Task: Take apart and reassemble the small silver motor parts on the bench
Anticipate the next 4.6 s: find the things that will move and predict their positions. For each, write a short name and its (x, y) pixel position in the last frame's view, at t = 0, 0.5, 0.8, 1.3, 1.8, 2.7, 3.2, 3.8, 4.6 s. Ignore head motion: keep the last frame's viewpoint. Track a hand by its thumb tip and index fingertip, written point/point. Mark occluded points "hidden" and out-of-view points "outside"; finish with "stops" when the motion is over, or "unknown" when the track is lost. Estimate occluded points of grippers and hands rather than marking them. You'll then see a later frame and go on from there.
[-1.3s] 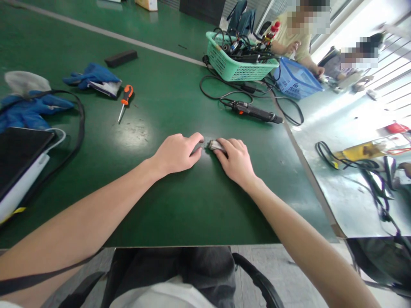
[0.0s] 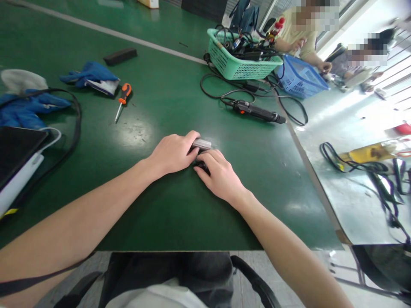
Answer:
small dark hand tool: (192, 150) (191, 153) (194, 159) stops
left hand: (197, 149)/(198, 139) (193, 152)/(198, 145) (199, 163)/(194, 161) stops
right hand: (197, 168)/(194, 165) (206, 168)/(199, 160) (204, 166)/(200, 160) (204, 166)/(203, 156) stops

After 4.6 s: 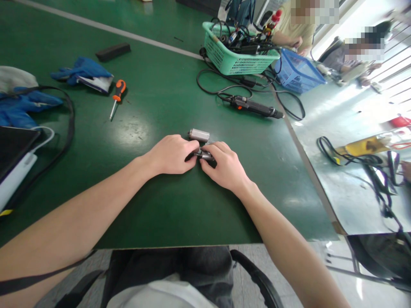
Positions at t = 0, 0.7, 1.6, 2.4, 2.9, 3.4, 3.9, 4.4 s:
short silver motor with black end: (205, 155) (207, 155) (207, 155) (285, 153) (288, 154) stops
long silver cylindrical motor: (200, 135) (200, 135) (200, 135) (200, 135) (200, 135) (207, 153) stops
left hand: (195, 157)/(191, 156) (195, 156)/(191, 156) (197, 156)/(193, 155) (196, 156)/(189, 155) (191, 155)/(188, 156) (190, 154)/(192, 147) (197, 155)/(194, 153) (197, 155)/(195, 152)
right hand: (203, 160)/(199, 153) (205, 160)/(201, 153) (205, 159)/(200, 152) (279, 155)/(276, 149) (222, 150)/(216, 134) (205, 158)/(200, 149) (202, 161)/(200, 148) (202, 159)/(199, 150)

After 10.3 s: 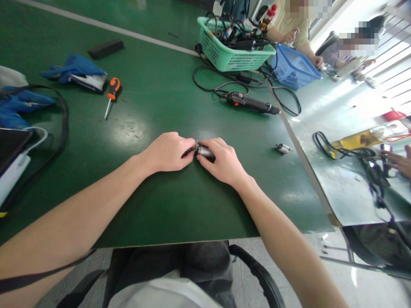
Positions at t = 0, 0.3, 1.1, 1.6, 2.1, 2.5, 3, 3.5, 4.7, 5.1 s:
short silver motor with black end: (283, 149) (283, 149) (283, 149) (283, 149) (275, 144) (250, 142) (187, 135) (198, 139) (203, 148) (203, 149)
long silver cylindrical motor: (205, 151) (206, 151) (205, 152) (220, 134) (273, 136) (236, 133) (191, 129) (199, 129) stops
small dark hand tool: (189, 151) (189, 150) (189, 151) (189, 147) (186, 145) (185, 144) (184, 139) (187, 141) (189, 144) (189, 151)
left hand: (192, 153)/(189, 153) (193, 151)/(191, 152) (194, 152)/(190, 154) (196, 150)/(189, 149) (190, 146)/(186, 148) (184, 145)/(184, 145) (179, 141)/(180, 137) (183, 142)/(193, 129) (186, 144)/(196, 129) (193, 153)/(191, 151)
right hand: (200, 156)/(197, 147) (200, 156)/(198, 147) (200, 156)/(197, 147) (224, 138)/(215, 134) (276, 138)/(270, 131) (240, 132)/(233, 127) (197, 132)/(187, 117) (199, 145)/(195, 137) (201, 153)/(197, 147) (202, 154)/(198, 147)

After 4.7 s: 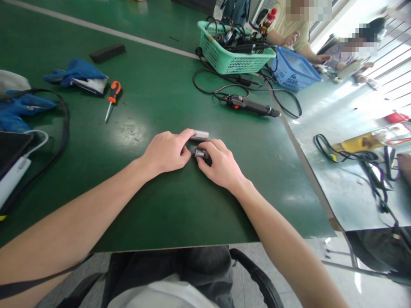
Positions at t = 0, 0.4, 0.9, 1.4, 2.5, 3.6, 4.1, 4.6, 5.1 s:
left hand: (185, 148)/(195, 133) (192, 157)/(190, 155) (191, 156)/(188, 155) (191, 156)/(188, 156) (191, 156)/(188, 156) (192, 155)/(188, 155) stops

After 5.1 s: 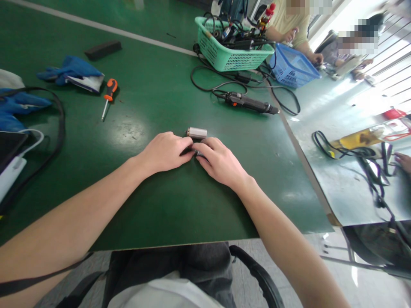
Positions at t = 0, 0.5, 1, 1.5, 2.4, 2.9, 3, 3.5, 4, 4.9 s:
short silver motor with black end: (200, 154) (269, 146) (291, 151) stops
long silver cylindrical motor: (197, 133) (197, 133) (197, 133) (195, 134) (203, 153) stops
small dark hand tool: (186, 151) (185, 149) (184, 149) (181, 142) (188, 153) stops
left hand: (193, 152)/(186, 151) (190, 151)/(185, 150) (188, 150)/(184, 150) (180, 144)/(182, 138) (192, 156)/(189, 154) (191, 155)/(188, 154) (191, 155)/(188, 155) (190, 155)/(186, 156) (191, 155)/(189, 152) (191, 155)/(188, 154)
right hand: (200, 157)/(190, 149) (270, 151)/(263, 143) (285, 153)/(282, 141) (192, 141)/(188, 124) (200, 159)/(196, 148) stops

